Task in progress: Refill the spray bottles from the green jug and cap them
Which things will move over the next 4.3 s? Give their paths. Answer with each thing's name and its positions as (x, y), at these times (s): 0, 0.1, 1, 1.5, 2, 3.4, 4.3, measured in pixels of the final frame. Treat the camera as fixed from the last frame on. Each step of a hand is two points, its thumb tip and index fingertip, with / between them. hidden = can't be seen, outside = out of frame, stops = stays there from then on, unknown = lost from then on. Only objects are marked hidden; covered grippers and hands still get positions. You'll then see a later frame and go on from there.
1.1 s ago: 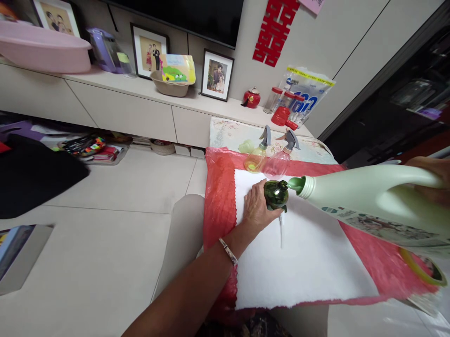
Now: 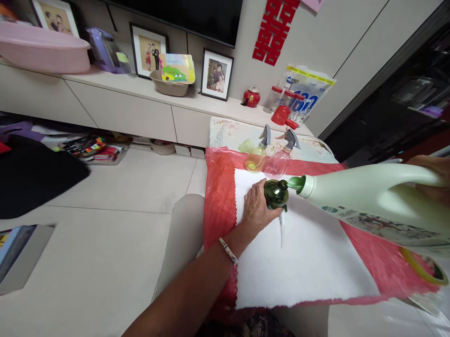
pale green detergent jug: hidden hidden (364, 216) (341, 182) (330, 181) (352, 181) (352, 181)
dark pump cap with white tube: (284, 210) (284, 210) (284, 210) (284, 210) (284, 210) (344, 175) (289, 180)

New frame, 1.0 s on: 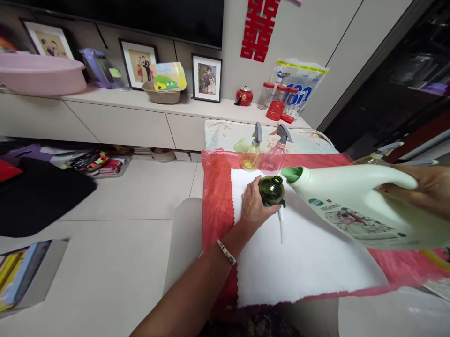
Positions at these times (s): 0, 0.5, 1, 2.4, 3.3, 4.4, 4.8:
pale green detergent jug: (366, 205) (339, 172) (329, 172) (344, 170) stops
dark pump cap with white tube: (281, 205) (281, 205) (281, 205) (333, 165) (280, 175) (287, 175) (286, 176)
left hand: (278, 207)/(261, 176) (277, 202)/(257, 176) (276, 203)/(258, 176) (276, 205)/(258, 177) (277, 204)/(259, 178) (274, 196)/(269, 176) (275, 198)/(270, 175)
right hand: (385, 187)/(385, 173) (357, 187)/(360, 179) (338, 185)/(339, 181) (324, 174)/(313, 161) (278, 180)/(275, 166) (280, 183)/(274, 173) (275, 184)/(273, 172)

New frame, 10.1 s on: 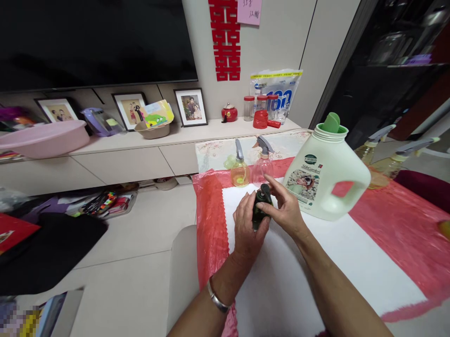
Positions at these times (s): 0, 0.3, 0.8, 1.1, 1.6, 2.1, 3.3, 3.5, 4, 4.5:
round dark green bottle: (262, 209) (260, 209) (257, 207) (261, 205) (264, 200) (259, 201) (332, 246) (372, 241) (418, 206) (407, 197)
dark pump cap with white tube: (264, 192) (263, 192) (259, 184) (268, 177) (276, 172) (267, 177) (367, 222) (427, 219) outside (445, 179)
left hand: (267, 215)/(255, 194) (268, 216)/(246, 192) (264, 219)/(242, 195) (270, 219)/(244, 193) (275, 222)/(246, 193) (272, 220)/(248, 193) (266, 224)/(266, 207) (267, 224)/(267, 209) stops
right hand: (258, 202)/(262, 175) (255, 207)/(256, 182) (254, 221)/(251, 188) (260, 211)/(257, 184) (265, 206)/(266, 177) (254, 212)/(256, 183) (332, 263)/(329, 218) (374, 254)/(376, 219) (407, 202)/(434, 193) (394, 192)/(426, 185)

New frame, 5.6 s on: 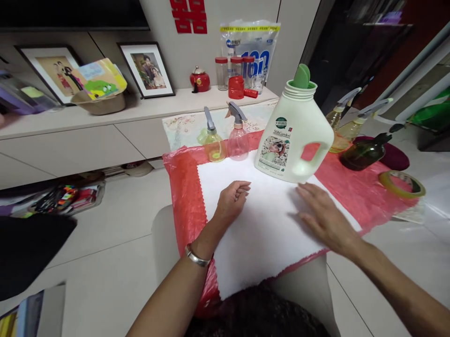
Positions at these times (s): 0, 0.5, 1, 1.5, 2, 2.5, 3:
small yellow spray bottle with grey trigger: (213, 143) (213, 143) (213, 143) (213, 143) (214, 142) (222, 176) (240, 199)
left hand: (244, 196)/(250, 185) (240, 196)/(249, 187) (242, 219)/(250, 210) (214, 172)/(214, 159) (222, 148)/(213, 136) (228, 182)/(220, 163) (248, 208)/(239, 182)
right hand: (301, 214)/(296, 190) (263, 230)/(256, 206) (263, 240)/(248, 221) (262, 237)/(250, 215) (255, 238)/(251, 215) (256, 237)/(247, 216) (257, 238)/(247, 215)

